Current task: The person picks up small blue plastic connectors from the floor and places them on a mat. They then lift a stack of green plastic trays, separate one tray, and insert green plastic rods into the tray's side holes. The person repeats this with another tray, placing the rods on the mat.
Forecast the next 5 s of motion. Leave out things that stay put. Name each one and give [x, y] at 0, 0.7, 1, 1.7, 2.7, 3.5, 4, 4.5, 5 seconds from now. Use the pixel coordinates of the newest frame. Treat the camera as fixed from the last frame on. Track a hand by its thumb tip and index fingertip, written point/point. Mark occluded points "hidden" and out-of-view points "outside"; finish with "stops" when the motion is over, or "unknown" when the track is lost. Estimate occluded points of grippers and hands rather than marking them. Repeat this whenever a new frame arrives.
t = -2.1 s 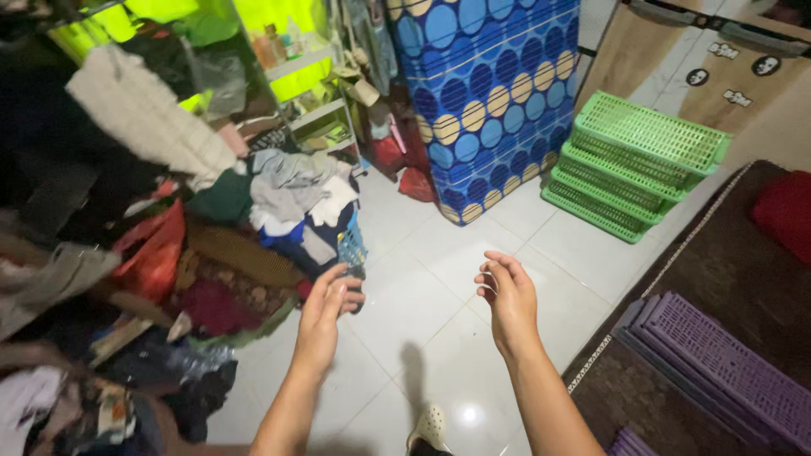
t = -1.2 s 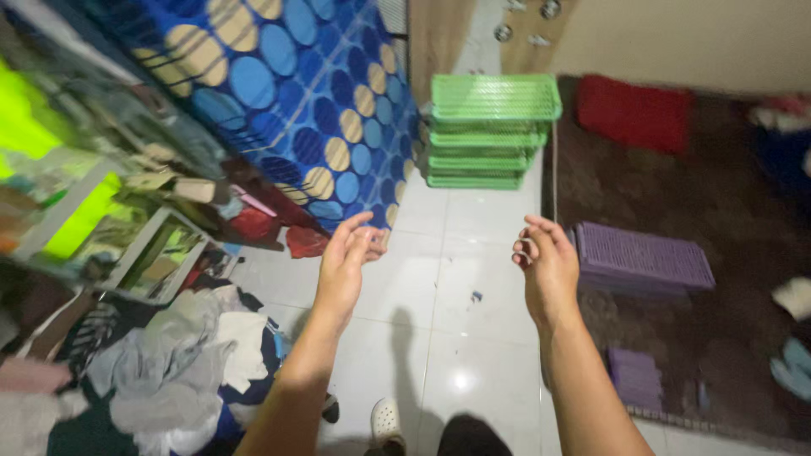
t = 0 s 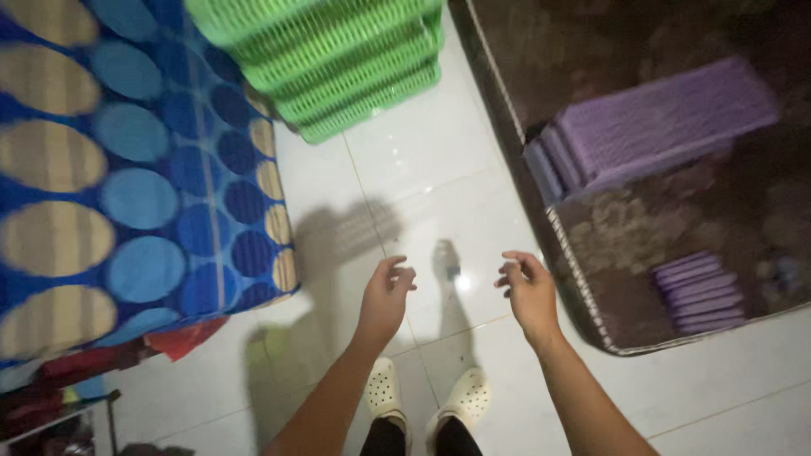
small blue plastic connector: [454, 271] [454, 271] [441, 268] [444, 263] [471, 203] [492, 186] [491, 190] [537, 212] outside
left hand: [410, 272]/[405, 260] [437, 268]/[428, 267] [443, 272]/[434, 270] [438, 270]/[438, 262] [464, 226]/[460, 227] [420, 254]/[417, 263] [344, 278]/[332, 293] [489, 174]/[499, 134] outside
right hand: [509, 263]/[503, 256] [457, 274]/[463, 263] [446, 277]/[450, 266] [450, 275]/[453, 261] [494, 219]/[502, 213] [507, 208]/[514, 201] [504, 217]/[512, 199] [564, 238]/[577, 202] outside

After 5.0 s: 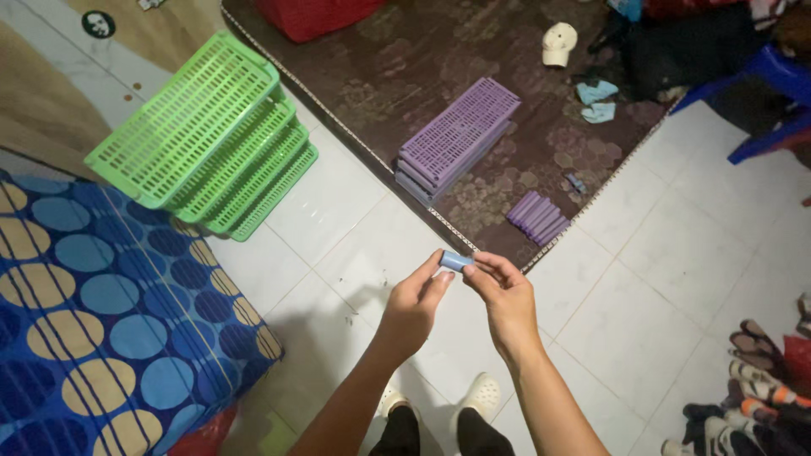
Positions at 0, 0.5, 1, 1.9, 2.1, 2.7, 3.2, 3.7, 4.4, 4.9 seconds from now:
small blue plastic connector: [456, 262] [763, 317] outside outside outside outside [739, 65] [596, 168] [590, 173] [590, 173]
left hand: [445, 280]/[439, 260] [707, 318]/[685, 280] outside outside outside outside [729, 98]/[699, 85] [609, 181]/[583, 183] [596, 194]/[581, 196] [711, 101]/[675, 105]
right hand: [471, 269]/[474, 255] [730, 315]/[720, 297] outside outside outside outside [731, 80]/[716, 78] [601, 171]/[590, 171] [585, 180]/[577, 181] [673, 102]/[648, 130]

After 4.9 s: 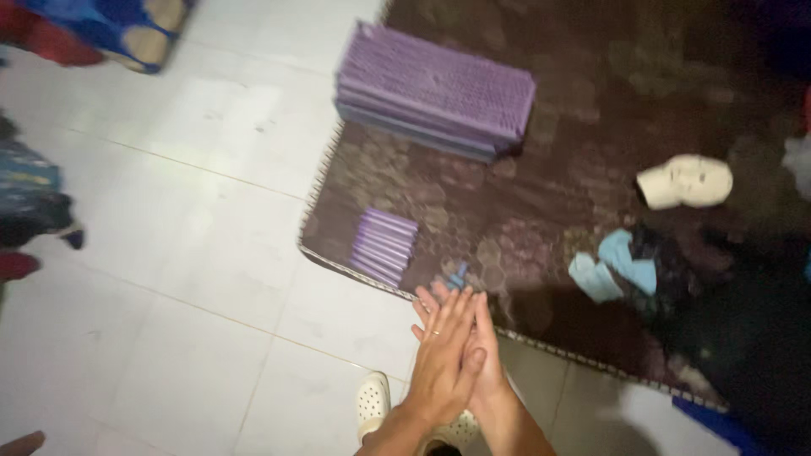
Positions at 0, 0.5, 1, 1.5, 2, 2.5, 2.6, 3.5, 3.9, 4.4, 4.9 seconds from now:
left hand: [480, 348]/[471, 297] [31, 447]/[171, 355] unknown
right hand: [486, 297]/[437, 284] outside outside unknown

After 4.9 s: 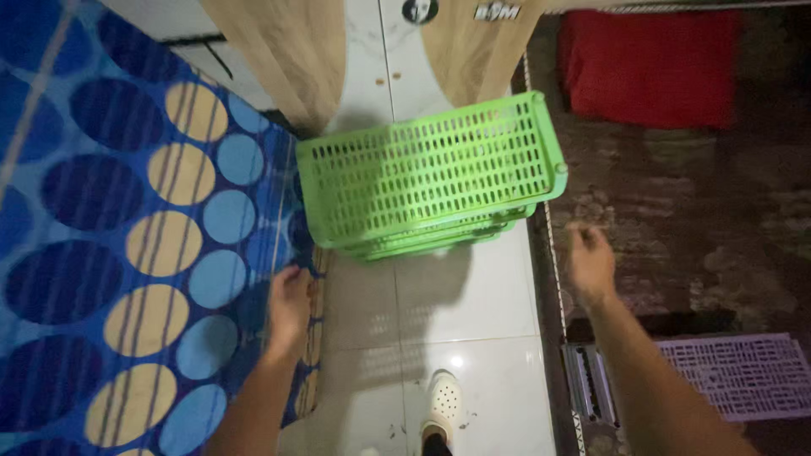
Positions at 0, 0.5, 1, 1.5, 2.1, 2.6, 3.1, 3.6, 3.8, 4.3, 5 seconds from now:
green plastic tiered rack: [431, 196] [427, 194] [430, 205] [433, 237] [442, 288] [441, 299] [446, 296] [438, 299] [443, 301] [455, 304] [438, 295]
green slotted plastic tray: [431, 171] [429, 169] [428, 180] [430, 225] [439, 291] [437, 307] [449, 292] [441, 293] [448, 292] [456, 300] [443, 282]
left hand: [303, 275]/[302, 270] [312, 216]/[313, 220] [303, 223]/[309, 221] [292, 248]/[305, 244] [290, 312]/[303, 303] [289, 333]/[301, 327] [305, 326]/[298, 319] [305, 329]/[300, 322] [311, 325]/[301, 318] [327, 335]/[311, 316] [320, 319]/[303, 304]
right hand: [570, 226]/[568, 226] [554, 161]/[561, 163] [559, 188]/[558, 183] [565, 259]/[565, 248] [584, 345]/[587, 328] [582, 361]/[584, 343] [597, 337]/[600, 326] [585, 327]/[580, 315] [582, 331]/[587, 314] [575, 339]/[588, 316] [567, 319]/[580, 301]

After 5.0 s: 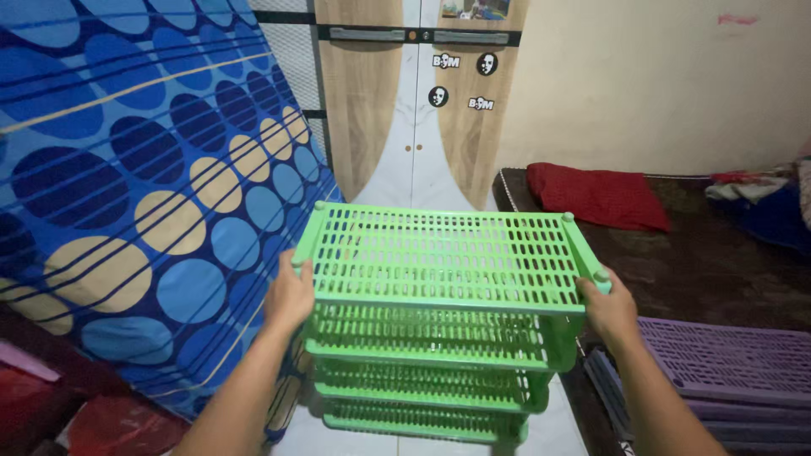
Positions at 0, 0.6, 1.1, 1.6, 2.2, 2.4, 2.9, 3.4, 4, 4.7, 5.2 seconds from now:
green plastic tiered rack: [435, 339] [454, 359] [463, 371] [489, 386] [494, 389] [492, 386] [488, 419] [493, 424] [485, 436] [491, 453] [493, 449]
green slotted plastic tray: [444, 257] [458, 283] [481, 291] [509, 299] [509, 324] [504, 316] [502, 325] [499, 321] [499, 333] [505, 349] [509, 347]
left hand: [309, 262]/[293, 252] [357, 364]/[316, 331] [513, 434]/[445, 373] outside/[533, 398] [424, 369]/[426, 357] [421, 363]/[428, 359] [423, 370]/[427, 349] [429, 381]/[436, 359] [455, 403]/[432, 362] [459, 417]/[436, 370] [454, 411]/[434, 369]
right hand: [580, 281]/[589, 267] [550, 267]/[591, 253] [513, 309]/[560, 284] [536, 334]/[582, 316] [537, 361]/[582, 342] [534, 352]/[578, 330] [534, 349]/[572, 322] [546, 363]/[577, 334] [578, 418]/[580, 378] outside/[611, 431] outside/[453, 446]

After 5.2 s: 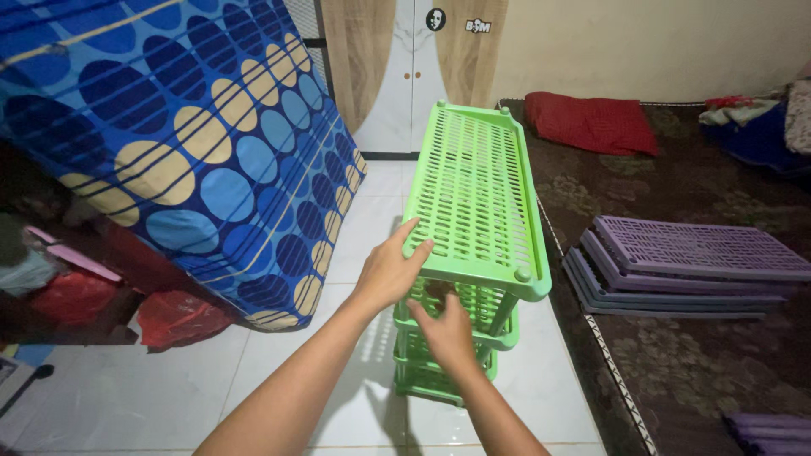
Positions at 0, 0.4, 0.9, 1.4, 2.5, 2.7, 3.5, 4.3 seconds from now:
green plastic tiered rack: [461, 279] [465, 289] [466, 283] [471, 283] [458, 304] [459, 304] [451, 312] [451, 312]
green plastic rod: [503, 313] [503, 313] [503, 313] [503, 313] [503, 313] [503, 313] [495, 319] [532, 311]
left hand: [428, 243]/[413, 220] [426, 240]/[403, 229] [432, 248]/[413, 250] [434, 246]/[413, 246] [420, 204]/[402, 224] [420, 209]/[403, 228] stops
right hand: [411, 303]/[430, 290] [394, 289]/[393, 280] [395, 290]/[396, 289] [402, 289]/[401, 286] [394, 276]/[397, 296] [391, 274]/[397, 296] [503, 335]/[498, 318] [557, 323]/[564, 320]

